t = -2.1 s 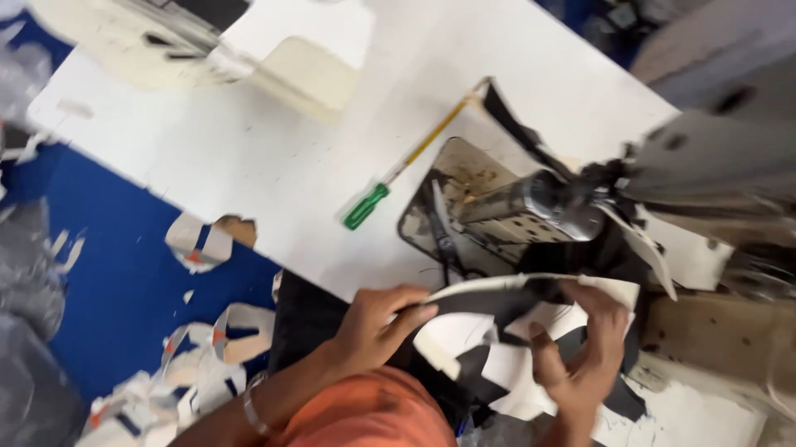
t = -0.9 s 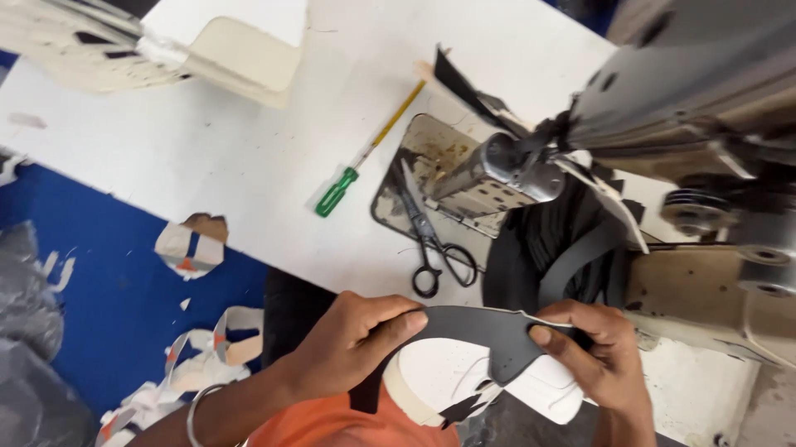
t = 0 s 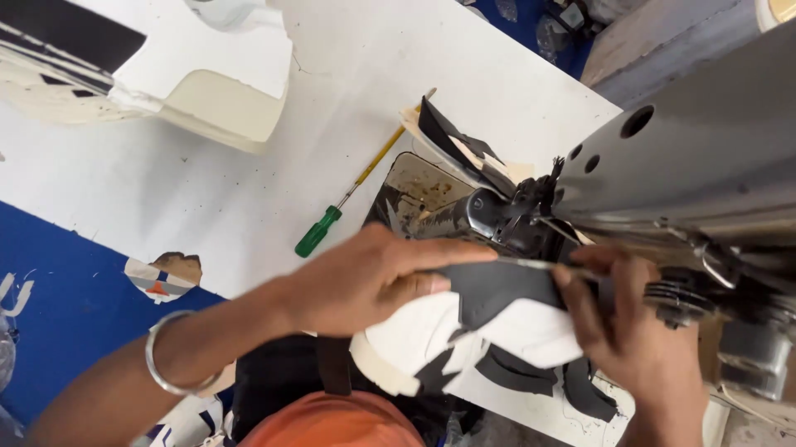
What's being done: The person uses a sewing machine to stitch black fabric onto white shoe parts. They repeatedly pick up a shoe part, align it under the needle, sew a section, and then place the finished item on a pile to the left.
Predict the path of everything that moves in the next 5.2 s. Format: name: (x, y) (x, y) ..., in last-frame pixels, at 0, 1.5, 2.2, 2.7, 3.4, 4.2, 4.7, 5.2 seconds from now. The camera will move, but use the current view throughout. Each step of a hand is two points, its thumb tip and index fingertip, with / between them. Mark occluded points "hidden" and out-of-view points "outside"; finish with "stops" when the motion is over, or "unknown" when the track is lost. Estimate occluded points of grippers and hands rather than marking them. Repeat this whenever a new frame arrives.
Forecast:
white shoe upper with black trim: (466, 151) (466, 151) (466, 151) (439, 146) (454, 43) (439, 49) stops
white shoe upper with black trim: (479, 320) (485, 266) (527, 240) (545, 246) (545, 246) (529, 244) stops
black scissors: (404, 266) (404, 266) (404, 266) (404, 266) (454, 255) (414, 239) stops
left hand: (444, 290)/(489, 258) (463, 222)/(488, 193) (479, 266)/(487, 224) (363, 156)/(316, 132) (361, 150)/(356, 105) (472, 252)/(487, 233) (490, 268)/(497, 233) (501, 258)/(502, 232)
right hand: (565, 277)/(587, 262) (510, 372)/(479, 267) (600, 279)/(526, 253) (455, 349)/(481, 325) (462, 297)/(425, 256) (599, 323)/(634, 306) (533, 299)/(531, 236) (561, 277)/(548, 223)

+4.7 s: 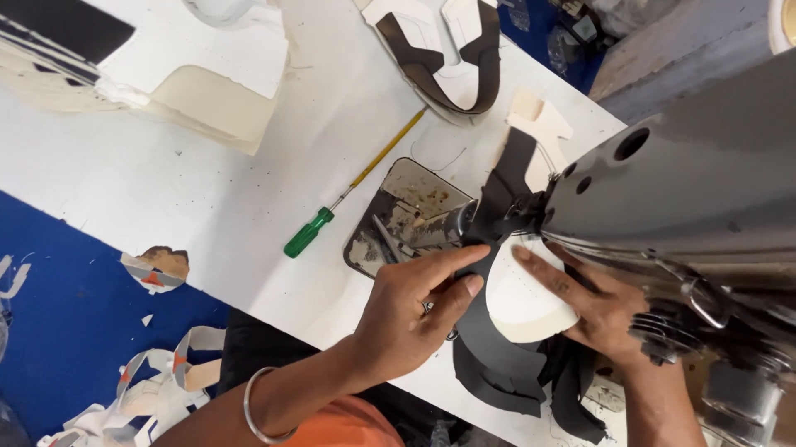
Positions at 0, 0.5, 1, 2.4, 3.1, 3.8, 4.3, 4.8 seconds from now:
white shoe upper with black trim: (522, 255) (528, 256) (528, 264) (528, 274) (535, 279) (527, 306) (504, 312) (506, 300)
left hand: (479, 283)/(488, 247) (490, 273)/(493, 247) (488, 265)/(492, 239) (470, 289)/(486, 276) (466, 289)/(478, 273) (436, 267)/(459, 257) (456, 273)/(479, 242) (457, 279)/(478, 248)
right hand: (523, 315)/(524, 251) (553, 293)/(542, 239) (575, 314)/(546, 246) (524, 356)/(540, 254) (462, 339)/(535, 266) (419, 316)/(530, 275) (473, 307)/(525, 270) (482, 322)/(520, 291)

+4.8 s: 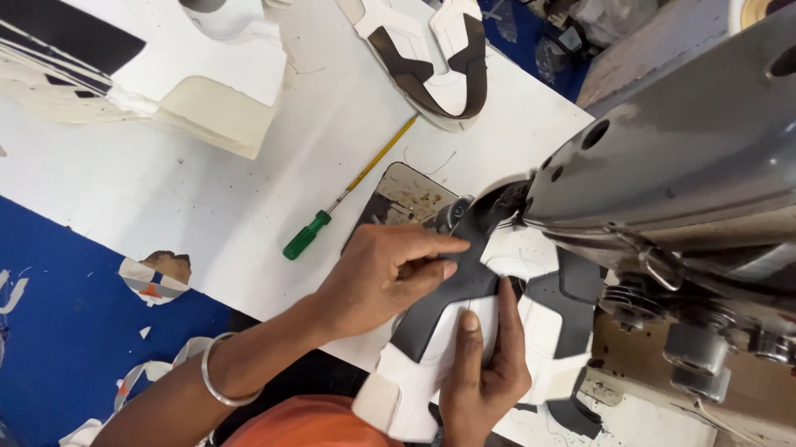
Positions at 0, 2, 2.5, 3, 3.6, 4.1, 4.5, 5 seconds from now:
white shoe upper with black trim: (498, 298) (520, 207) stops
white shoe upper with black trim: hidden outside (347, 180) (473, 361) (482, 356) (483, 368) (434, 429) (443, 438)
curved black fabric strip: hidden hidden hidden hidden (417, 313) (416, 316) (438, 405) (429, 392)
left hand: (448, 271)/(466, 243) outside unknown

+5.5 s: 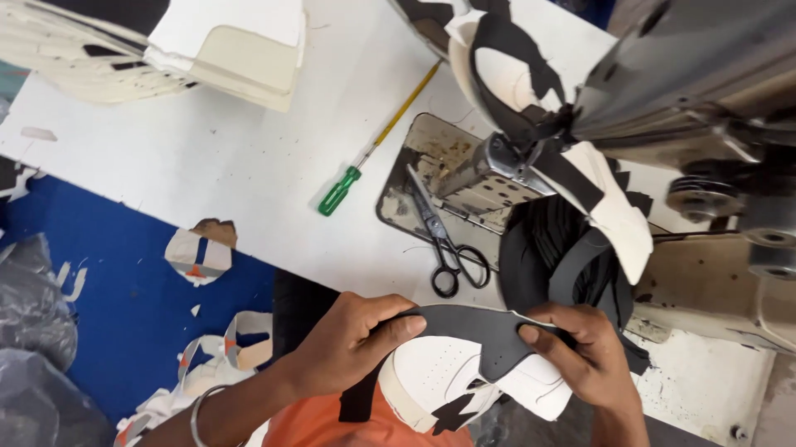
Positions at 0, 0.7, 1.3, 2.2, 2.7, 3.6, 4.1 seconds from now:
white shoe upper with black trim: (537, 124) (537, 124) (537, 124) (537, 124) (537, 124) (537, 124) (478, 104)
white shoe upper with black trim: (466, 370) (493, 274) (497, 211) (504, 210) (520, 206) (561, 186) (580, 190)
curved black fabric strip: (448, 323) (505, 242) (497, 170) (503, 170) (507, 159) (506, 222) (527, 222)
left hand: (420, 325)/(416, 330) (478, 243)/(516, 217) (479, 169)/(510, 157) (483, 167)/(512, 154) (498, 165)/(525, 140) (509, 201)/(515, 164) (440, 74)/(430, 78)
right hand: (526, 333)/(521, 331) (598, 253)/(625, 245) (580, 179)/(586, 166) (606, 174)/(622, 159) (510, 317)/(507, 211) (629, 203)/(570, 182) (469, 298)/(496, 265)

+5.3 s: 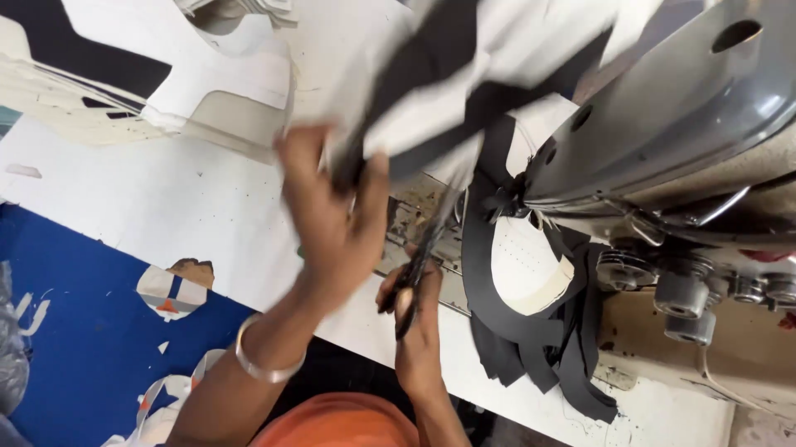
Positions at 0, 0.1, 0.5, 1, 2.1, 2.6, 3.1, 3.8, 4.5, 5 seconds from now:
white shoe upper with black trim: (466, 87) (477, 55) hidden hidden hidden hidden hidden hidden hidden hidden
white shoe upper with black trim: (522, 242) (522, 242) (509, 256) (515, 250) (516, 246) (525, 250) (523, 252) (524, 253) (530, 256) (537, 276)
curved black fabric strip: (479, 267) (479, 267) (467, 306) (476, 292) (484, 265) (497, 276) (498, 280) (490, 278) (480, 278) (476, 269)
black scissors: (425, 251) (399, 276) (406, 228) stops
left hand: (383, 153)/(347, 127) (411, 111)/(357, 53) (473, 261)/(477, 241) (478, 269)/(481, 242) (485, 247)/(480, 230) (476, 266)/(484, 252) (471, 262)/(477, 252) (464, 262)/(475, 244) (460, 263)/(471, 243) (452, 253)/(466, 238)
right hand: (411, 284)/(407, 251) (400, 299)/(406, 261) (526, 360)/(552, 351) (531, 297)/(517, 249) (556, 285)/(520, 225) (558, 293)/(524, 231) (543, 313)/(518, 237) (522, 313)/(521, 232) (453, 296)/(524, 241) (433, 289)/(519, 245)

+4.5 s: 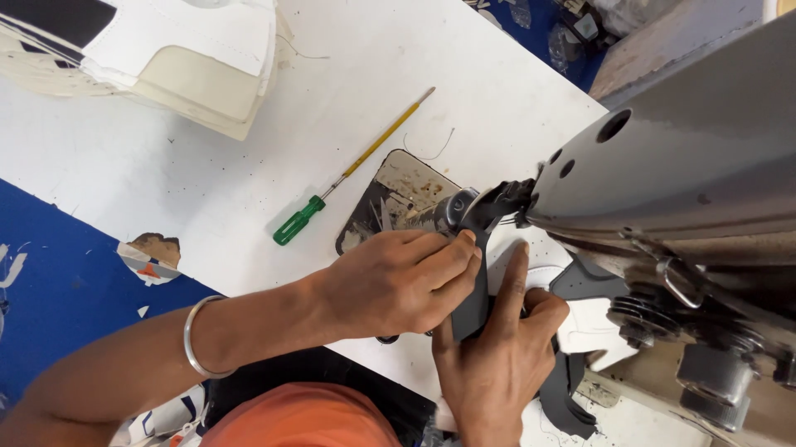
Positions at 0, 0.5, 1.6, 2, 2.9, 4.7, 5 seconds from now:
white shoe upper with black trim: (535, 273) (540, 299) (485, 307) (493, 293) (527, 248) (553, 241) (553, 241)
white shoe upper with black panels: (137, 35) (137, 35) (137, 35) (137, 35) (137, 35) (53, 106) (451, 392)
curved black fabric strip: (473, 292) (466, 280) (437, 272) (473, 253) (494, 168) (486, 228) (486, 228)
left hand: (450, 271)/(466, 250) (443, 257)/(462, 241) (441, 260)/(415, 258) (464, 246)/(468, 229) (484, 218)/(504, 185) outside (354, 370)/(367, 354)
right hand: (442, 303)/(530, 249) (419, 293)/(524, 254) (462, 316)/(503, 279) (476, 301)/(513, 268) (523, 280)/(564, 240) unknown

